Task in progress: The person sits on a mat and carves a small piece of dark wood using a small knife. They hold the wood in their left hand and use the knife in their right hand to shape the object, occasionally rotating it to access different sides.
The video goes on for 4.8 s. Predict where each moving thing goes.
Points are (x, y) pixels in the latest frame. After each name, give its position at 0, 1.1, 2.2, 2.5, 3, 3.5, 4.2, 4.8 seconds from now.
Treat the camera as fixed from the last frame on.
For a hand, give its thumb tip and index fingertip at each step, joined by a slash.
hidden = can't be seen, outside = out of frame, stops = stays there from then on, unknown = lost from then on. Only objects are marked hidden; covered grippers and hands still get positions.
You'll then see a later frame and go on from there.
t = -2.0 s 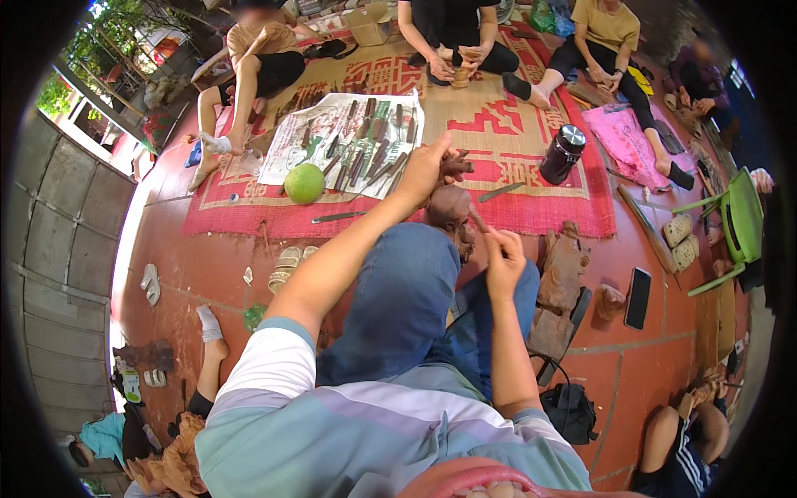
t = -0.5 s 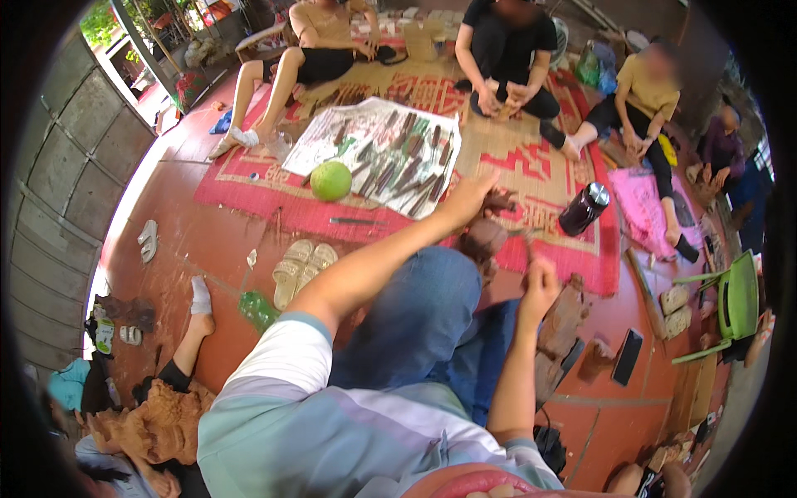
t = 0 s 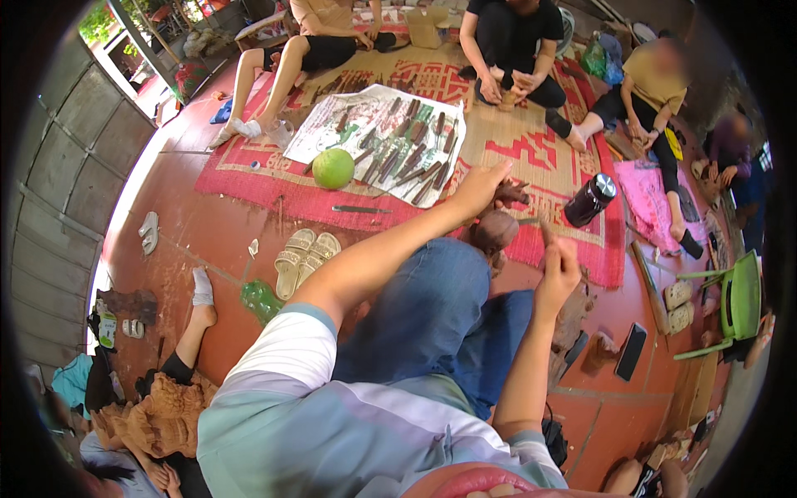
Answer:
dark carved wooden statue: (496, 232) (513, 223) (500, 231) (498, 229) (493, 232) (495, 229) (489, 230) (484, 233)
small brown carving tool: (548, 237) (535, 253) (547, 217) (548, 242) (533, 218) (509, 210) (526, 213) (502, 236)
left hand: (509, 161)/(513, 187) (520, 158)/(520, 192) (509, 162)/(515, 191) (509, 162)/(511, 189) (508, 163)/(509, 189) (508, 161)/(511, 186) (502, 160)/(503, 182) (499, 154)/(498, 174)
right hand: (541, 246)/(545, 237) (539, 257)/(537, 246) (538, 238)/(537, 235) (539, 254)/(536, 250) (534, 240)/(533, 237) (517, 232)/(521, 225) (528, 238)/(529, 232) (507, 244)/(511, 236)

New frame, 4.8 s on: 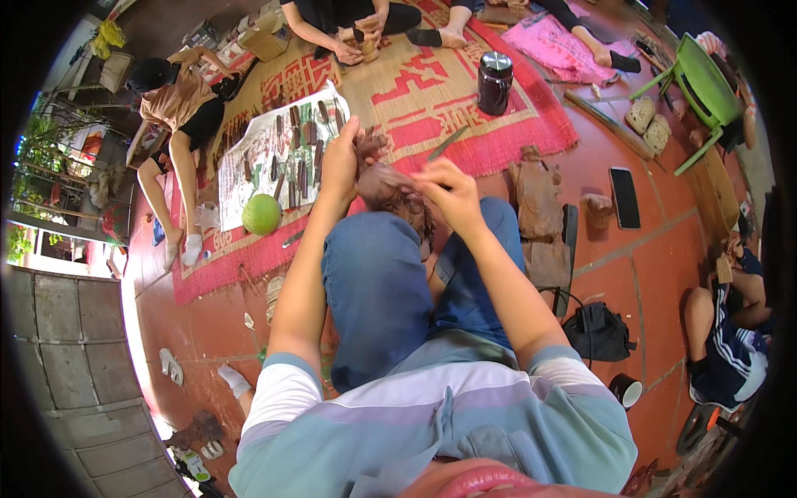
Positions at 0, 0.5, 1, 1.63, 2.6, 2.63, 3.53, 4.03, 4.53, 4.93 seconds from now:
small brown carving tool: (403, 182) (422, 189) (421, 201) (378, 170) (415, 186) (424, 191) (425, 162) (365, 174) (474, 194) (476, 189)
left hand: (350, 115)/(364, 132) (350, 115)/(363, 131) (355, 117)/(368, 134) (363, 122)/(377, 138) (355, 120)/(369, 136) (356, 120)/(368, 138) (355, 116)/(371, 132) (352, 117)/(366, 133) (366, 155)/(366, 127) (303, 241)/(316, 226)
right hand: (413, 186)/(411, 176) (433, 195)/(433, 185) (431, 202)/(432, 192) (412, 171)/(407, 163) (430, 188)/(427, 182) (440, 190)/(437, 184) (438, 168)/(435, 160) (404, 173)/(400, 163) (482, 199)/(474, 196) (483, 201)/(478, 194)

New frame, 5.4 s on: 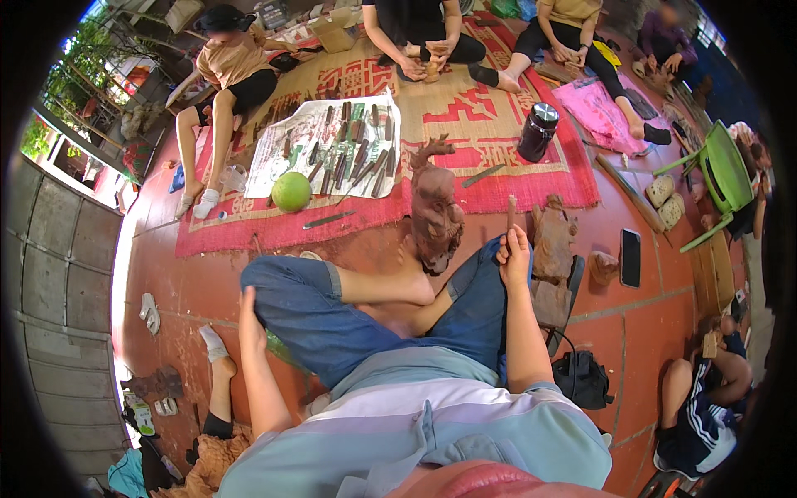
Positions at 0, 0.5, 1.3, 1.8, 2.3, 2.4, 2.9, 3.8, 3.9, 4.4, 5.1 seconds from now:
dark carved wooden statue: (433, 209) (444, 213) (411, 217) (422, 218) (421, 219) (418, 226) (436, 220) (440, 222) (437, 227) (449, 227) (435, 225)
small brown carving tool: (512, 215) (520, 219) (435, 187) (460, 203) (460, 179) (418, 187) (483, 191) (496, 229) (477, 194) (472, 219) (475, 251)
left hand: (254, 285)/(255, 275) (457, 202)/(445, 167) (390, 171)/(425, 165) (400, 174)/(432, 167) (396, 176)/(429, 167) (397, 175)/(429, 167) (448, 181)/(447, 162) (454, 164)/(463, 159) (453, 163)/(461, 159) (479, 168)/(486, 163) (446, 157)/(453, 153)
right hand: (512, 231)/(510, 225) (519, 230)/(516, 226) (448, 202)/(449, 190) (471, 215)/(472, 206) (474, 201)/(475, 190) (453, 200)/(452, 188) (488, 212)/(491, 198) (489, 250)/(495, 230) (472, 231)/(478, 207) (472, 245)/(472, 221) (476, 266)/(479, 248)

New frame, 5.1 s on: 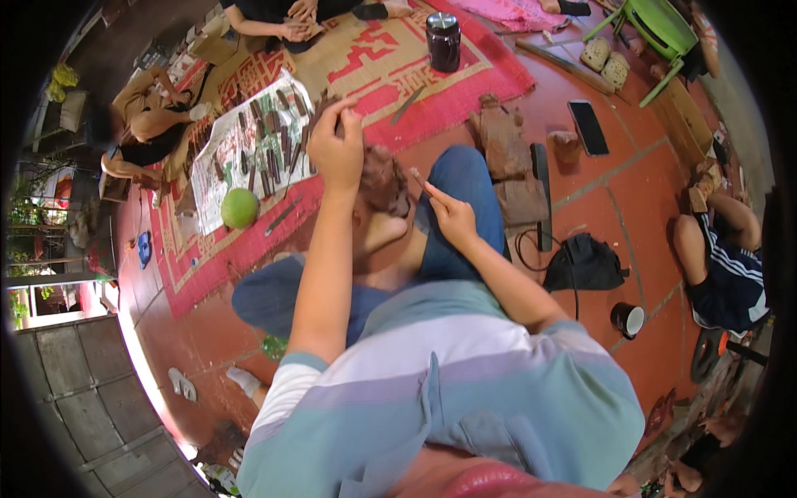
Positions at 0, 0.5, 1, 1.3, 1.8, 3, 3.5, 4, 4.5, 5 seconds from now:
small brown carving tool: (422, 182) (415, 140) (364, 143) (429, 188) (412, 172) (409, 184) (404, 175) (364, 140) (432, 187) (422, 172)
right hand: (430, 196)/(424, 177) (415, 172)/(411, 148) (396, 174)/(385, 149) (432, 196)/(424, 179) (424, 192)/(419, 170) (425, 197)/(416, 178) (409, 192)/(403, 173) (381, 164)/(379, 150) (441, 198)/(439, 184) (435, 186)/(431, 173)

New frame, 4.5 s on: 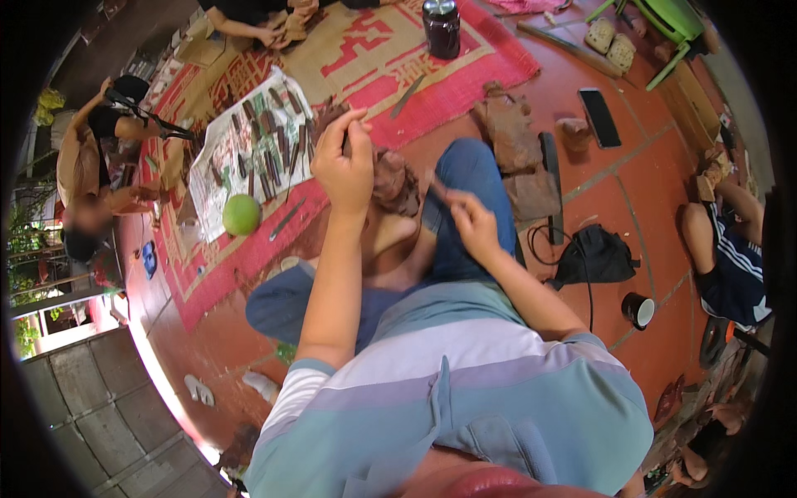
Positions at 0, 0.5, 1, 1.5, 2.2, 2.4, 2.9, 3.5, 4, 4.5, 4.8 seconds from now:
dark carved wooden statue: (384, 177) (378, 175) (382, 176) (367, 170) (366, 173) (363, 177) (344, 233) (340, 238) (338, 246) (349, 237) (347, 216)
small brown carving tool: (440, 189) (429, 175) (451, 183) (448, 157) (374, 151) (438, 160) (436, 167) (387, 181) (347, 226) (363, 230) (341, 232)
left hand: (347, 121)/(354, 111) (342, 125)/(348, 115) (360, 134)/(359, 119) (432, 228)/(435, 216) (339, 116)/(324, 92) (327, 136)/(309, 110) (288, 251)/(245, 231) (277, 250)/(258, 231) (272, 257)/(258, 235) (273, 256)/(262, 235) (276, 234)/(268, 213)
right hand: (450, 200)/(447, 186) (443, 189)/(438, 175) (467, 192)/(464, 184) (462, 167)/(454, 155) (407, 166)/(401, 154) (438, 162)/(432, 155) (451, 177)/(446, 171) (402, 181)/(391, 175) (375, 217)/(363, 210) (387, 230)/(379, 225) (369, 225)/(359, 216)

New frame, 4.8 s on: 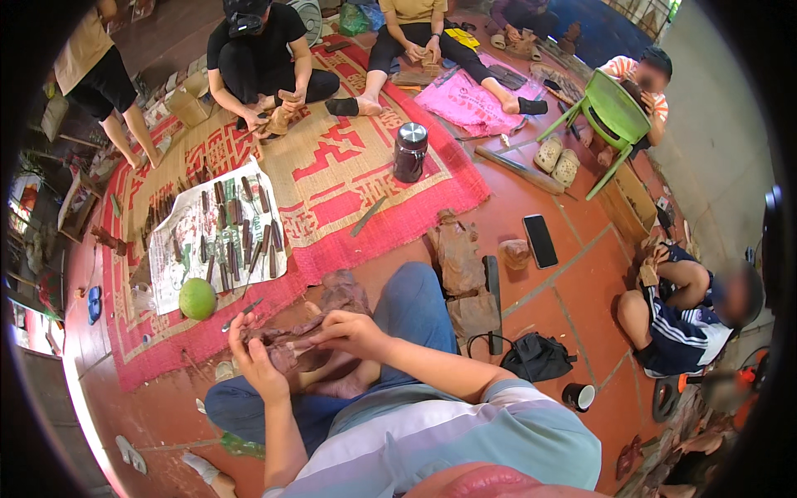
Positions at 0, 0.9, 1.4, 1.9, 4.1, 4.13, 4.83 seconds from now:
dark carved wooden statue: (311, 330) (359, 296) (360, 295) (347, 290) (386, 309) (383, 310) (372, 259)
small brown carving tool: (305, 344) (393, 269) (413, 249) (377, 292) (409, 276) (412, 276) (389, 213)
left hand: (249, 339)/(241, 316) (357, 266)/(345, 225) (365, 262)/(353, 211) (294, 249)/(330, 227) (433, 347)/(431, 341) (432, 350)/(430, 345) (356, 250)/(354, 234)
right hand: (331, 340)/(323, 332) (402, 282)/(401, 272) (420, 265)/(417, 245) (391, 293)/(386, 282) (422, 286)/(417, 278) (423, 285)/(417, 278) (398, 234)/(392, 215)

